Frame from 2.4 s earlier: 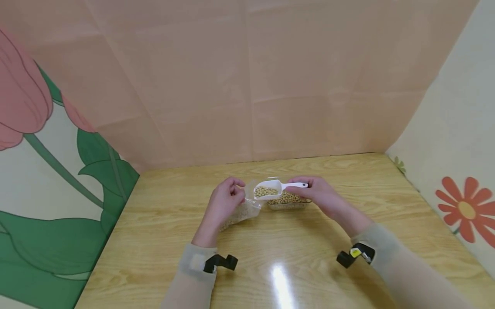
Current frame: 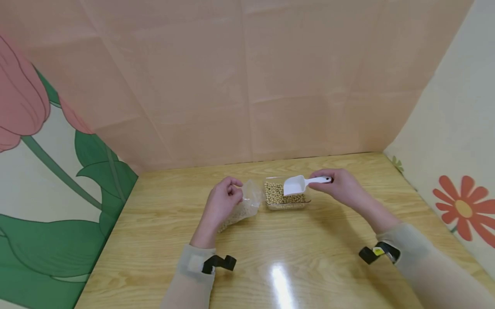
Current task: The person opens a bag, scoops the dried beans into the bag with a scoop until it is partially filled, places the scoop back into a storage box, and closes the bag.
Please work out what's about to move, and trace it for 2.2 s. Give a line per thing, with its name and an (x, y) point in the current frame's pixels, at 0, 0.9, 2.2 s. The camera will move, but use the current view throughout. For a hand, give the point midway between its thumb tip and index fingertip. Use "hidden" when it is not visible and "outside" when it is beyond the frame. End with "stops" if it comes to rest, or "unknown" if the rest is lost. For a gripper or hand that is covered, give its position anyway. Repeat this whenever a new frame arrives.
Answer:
white plastic scoop: (302, 184) (304, 187) (291, 191)
right hand: (318, 182) (317, 185) (305, 192)

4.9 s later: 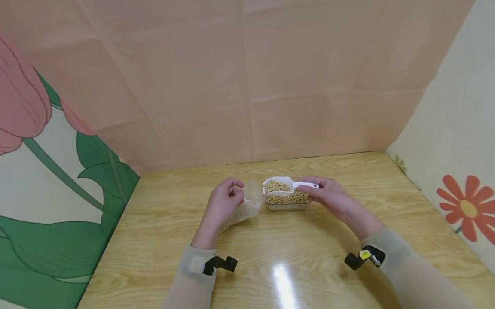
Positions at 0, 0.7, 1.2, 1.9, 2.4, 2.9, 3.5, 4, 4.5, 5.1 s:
white plastic scoop: (287, 185) (268, 187) (264, 188) (272, 185) (295, 180) (308, 178) (311, 179) (309, 181) (302, 187) (296, 189)
right hand: (307, 186) (286, 186) (280, 187) (290, 185) (313, 180) (325, 177) (325, 177) (321, 179) (314, 184) (311, 187)

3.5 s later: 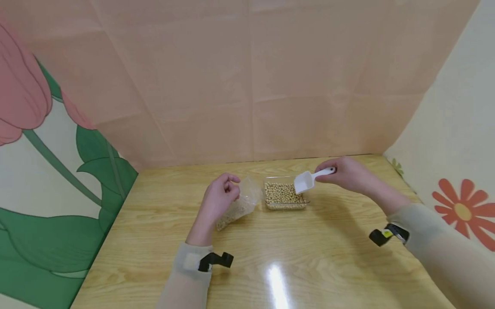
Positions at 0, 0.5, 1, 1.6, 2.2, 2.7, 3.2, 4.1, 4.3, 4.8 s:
white plastic scoop: (311, 179) (309, 181) (301, 186) (295, 189) (289, 190) (287, 189) (291, 186) (293, 180) (291, 180) (275, 185)
right hand: (324, 177) (321, 179) (314, 184) (310, 187) (303, 189) (305, 189) (310, 188) (314, 183) (311, 182) (294, 185)

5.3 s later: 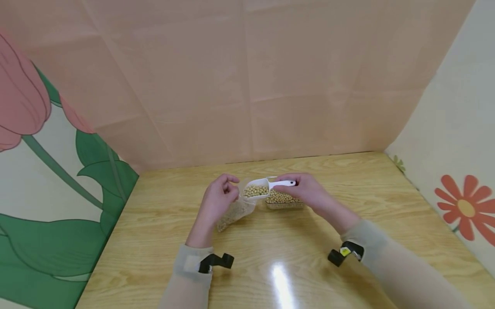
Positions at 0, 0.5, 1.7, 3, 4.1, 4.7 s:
white plastic scoop: (265, 187) (261, 187) (292, 176) (309, 184) (300, 192) (293, 194)
right hand: (283, 186) (276, 187) (309, 176) (322, 181) (312, 192) (307, 194)

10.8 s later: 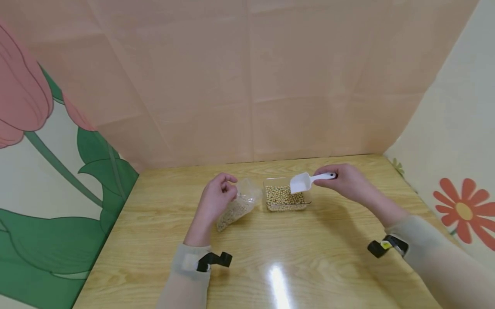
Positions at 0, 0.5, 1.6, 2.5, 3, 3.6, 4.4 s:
white plastic scoop: (308, 181) (306, 183) (295, 188) (286, 191) (286, 190) (288, 190) (295, 182)
right hand: (324, 180) (318, 181) (309, 186) (301, 190) (301, 190) (306, 192) (314, 185)

